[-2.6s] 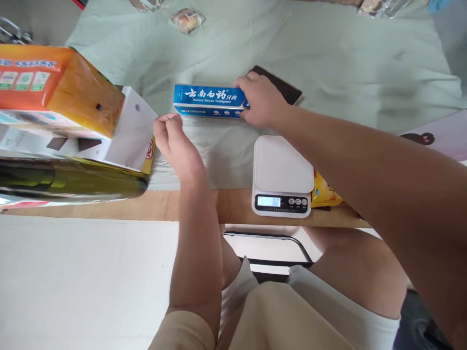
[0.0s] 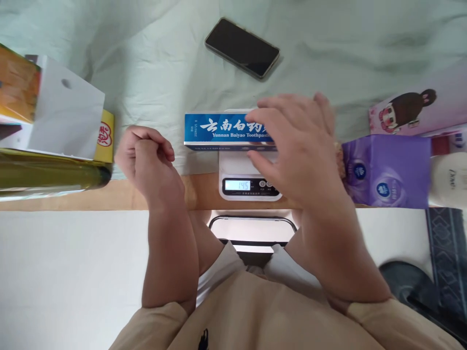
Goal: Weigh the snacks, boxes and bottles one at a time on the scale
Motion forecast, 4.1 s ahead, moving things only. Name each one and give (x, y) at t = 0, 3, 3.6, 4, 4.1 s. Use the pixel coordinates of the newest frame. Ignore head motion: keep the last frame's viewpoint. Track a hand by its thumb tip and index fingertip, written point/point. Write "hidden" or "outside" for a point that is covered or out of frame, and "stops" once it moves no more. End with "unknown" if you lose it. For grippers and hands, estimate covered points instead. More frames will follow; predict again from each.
blue toothpaste box: (237, 130) (376, 80) (380, 78) stops
orange soap pack: (16, 86) (16, 86) (16, 86) (16, 86) outside
left hand: (158, 147)/(158, 147) (126, 154)/(132, 148) (51, 172)/(38, 173) outside outside
right hand: (255, 147)/(244, 123) (325, 87)/(328, 78) (196, 86)/(187, 71) unknown

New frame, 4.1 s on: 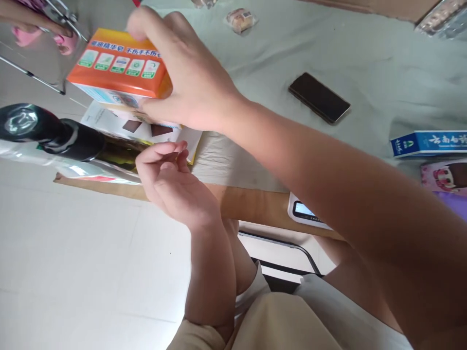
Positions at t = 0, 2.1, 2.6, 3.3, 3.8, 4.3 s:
orange soap pack: (123, 72) (354, 165) (354, 165) (354, 165) (351, 164) (444, 147)
left hand: (174, 167)/(166, 156) (293, 168)/(283, 178) (287, 169)/(280, 170) (295, 165)/(301, 165) (305, 170)/(308, 166) (293, 170)/(285, 153)

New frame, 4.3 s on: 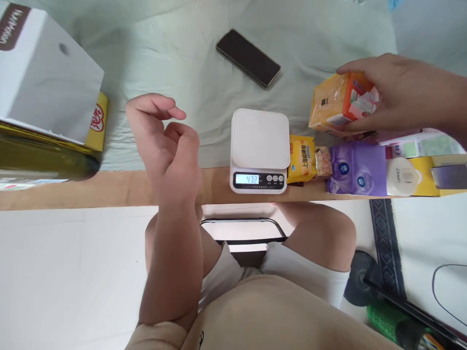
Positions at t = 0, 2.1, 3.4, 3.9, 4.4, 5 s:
orange soap pack: (344, 103) (345, 124) stops
white Su-per Meal box: (42, 76) (42, 76) (18, 49) (228, 71) (287, 119) (283, 118)
left hand: (198, 138)/(168, 113) (144, 134)/(127, 128) (96, 136)/outside (176, 169)/(153, 61) (267, 170)/(264, 110) (199, 139)/(190, 140)

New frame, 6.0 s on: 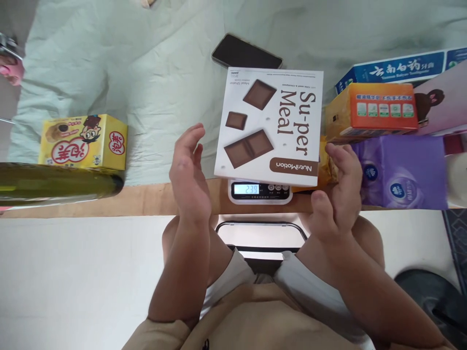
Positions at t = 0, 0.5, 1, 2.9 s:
white Su-per Meal box: (270, 125) (278, 125) (309, 119) (369, 32)
left hand: (180, 155)/(202, 134) (211, 185)/(232, 127) (190, 236)/(209, 133) (143, 179)/(200, 139)
right hand: (311, 196)/(335, 149) (297, 209)/(326, 150) unknown

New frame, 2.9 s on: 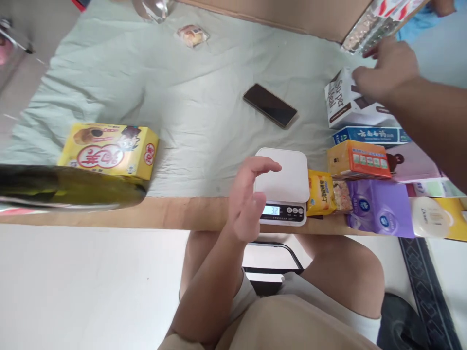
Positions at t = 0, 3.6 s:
left hand: (257, 197)/(279, 170) (245, 166)/(245, 194)
right hand: (371, 42)/(364, 72) (340, 209)/(348, 185)

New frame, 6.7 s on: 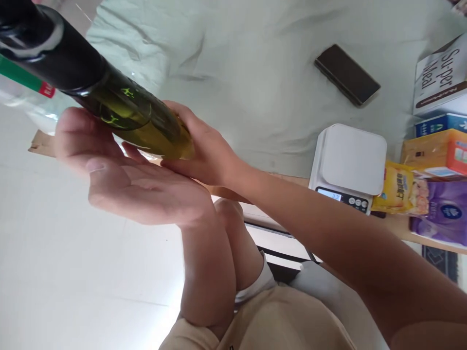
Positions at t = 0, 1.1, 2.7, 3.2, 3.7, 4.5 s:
dark green spray bottle: (109, 95) outside outside outside outside outside
right hand: (168, 159)/(147, 100) (444, 163)/outside outside unknown

